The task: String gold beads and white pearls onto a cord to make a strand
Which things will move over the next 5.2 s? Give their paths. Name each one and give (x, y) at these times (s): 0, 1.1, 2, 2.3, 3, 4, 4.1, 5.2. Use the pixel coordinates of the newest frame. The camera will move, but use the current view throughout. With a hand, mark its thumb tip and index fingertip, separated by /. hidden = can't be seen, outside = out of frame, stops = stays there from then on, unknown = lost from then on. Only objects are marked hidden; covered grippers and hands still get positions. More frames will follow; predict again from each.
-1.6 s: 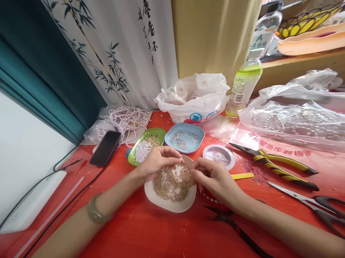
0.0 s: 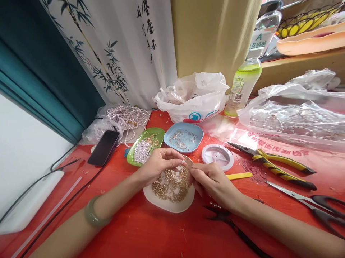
left hand: (184, 162)/(183, 161) (187, 167)/(187, 164) (186, 167)/(187, 166) (187, 167)/(189, 166) (187, 168)/(189, 167) (188, 168)/(186, 166) (188, 168)/(187, 166) (187, 166)/(186, 164)
right hand: (192, 171)/(194, 189) (190, 174)/(198, 193) (191, 174)/(203, 189) (192, 174)/(202, 188) (191, 173)/(201, 189) (194, 172)/(199, 187) (194, 173)/(198, 188) (188, 168)/(191, 180)

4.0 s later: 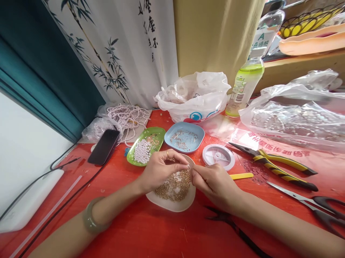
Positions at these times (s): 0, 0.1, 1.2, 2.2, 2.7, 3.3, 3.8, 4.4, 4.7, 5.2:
cord strung with pearls and gold beads: (191, 167) (191, 167) (188, 164) (188, 160) (186, 163) stops
left hand: (189, 168)/(187, 166) (189, 168)/(188, 166) (188, 165)/(187, 164) (181, 156)/(182, 151) (185, 160)/(183, 159) (176, 175)/(182, 177) (181, 170)/(182, 172) (180, 153)/(180, 152) (180, 153)/(179, 153) (183, 157)/(179, 153)
right hand: (194, 172)/(200, 187) (194, 173)/(199, 188) (189, 168)/(192, 180) (188, 169)/(188, 173) (189, 170)/(186, 174) (189, 167)/(187, 172) (189, 169)/(187, 175) (190, 173)/(189, 181) (190, 174)/(189, 182) (189, 172)/(188, 179)

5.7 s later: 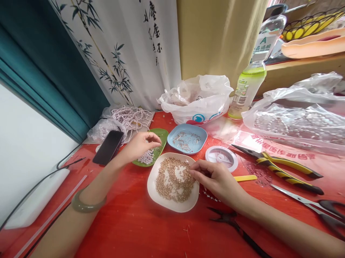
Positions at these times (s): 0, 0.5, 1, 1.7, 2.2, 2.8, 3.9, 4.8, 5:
white pearl: hidden hidden (180, 154) (182, 157) (182, 156) (182, 156) (183, 157) (187, 164) (189, 161)
left hand: (161, 144)/(161, 144) (153, 149)/(153, 150) (181, 157)/(178, 155) (182, 157)/(180, 155) (182, 158)/(180, 156) (182, 157)/(180, 155) (182, 158)/(180, 156) (186, 166)/(187, 158) (184, 169)/(184, 167)
right hand: (191, 171)/(189, 177) (191, 172)/(190, 178) (192, 176)/(191, 184) (192, 178)/(192, 186) (193, 178)/(193, 186) (195, 177)/(195, 185) (196, 174)/(197, 182) (190, 171)/(188, 177) (192, 168)/(190, 173)

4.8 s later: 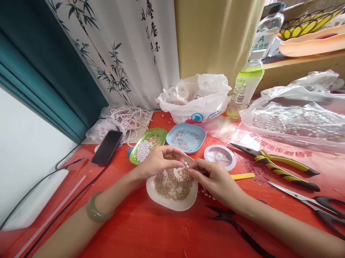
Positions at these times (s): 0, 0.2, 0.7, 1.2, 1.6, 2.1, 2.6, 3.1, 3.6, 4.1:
left hand: (185, 165)/(185, 158) (183, 168)/(182, 166) (184, 189)/(188, 195) (181, 155)/(180, 155) (181, 155)/(180, 153) (181, 154)/(181, 154) (181, 155)/(180, 154) (182, 156)/(182, 155) (182, 158)/(182, 155) (184, 171)/(185, 172)
right hand: (189, 170)/(187, 176) (191, 167)/(188, 172) (191, 167)/(190, 173) (191, 170)/(191, 177) (191, 173)/(191, 181) (191, 173)/(191, 182) (192, 174)/(192, 181) (193, 174)/(192, 181) (192, 174)/(192, 181) (190, 171)/(188, 178)

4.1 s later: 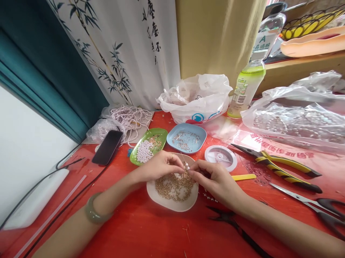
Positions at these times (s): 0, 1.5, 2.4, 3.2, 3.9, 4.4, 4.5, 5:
left hand: (185, 172)/(186, 172) (171, 149)/(169, 147) (179, 156)/(178, 156) (184, 167)/(183, 163) (164, 151)/(164, 151) (182, 187)/(187, 180) (182, 184)/(186, 183) (182, 158)/(182, 159)
right hand: (191, 172)/(189, 178) (191, 172)/(191, 180) (192, 176)/(193, 184) (190, 173)/(190, 181) (191, 169)/(190, 175) (190, 169)/(188, 175) (190, 169)/(188, 176) (191, 171)/(190, 179)

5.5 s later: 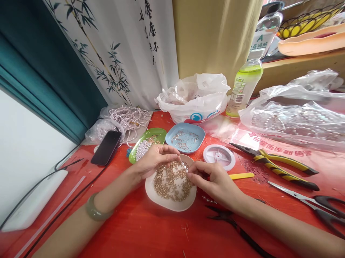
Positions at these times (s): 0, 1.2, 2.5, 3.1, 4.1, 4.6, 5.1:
left hand: (180, 157)/(179, 156) (180, 158)/(179, 157) (145, 139)/(148, 140) (149, 139)/(151, 141) (179, 154)/(178, 151) stops

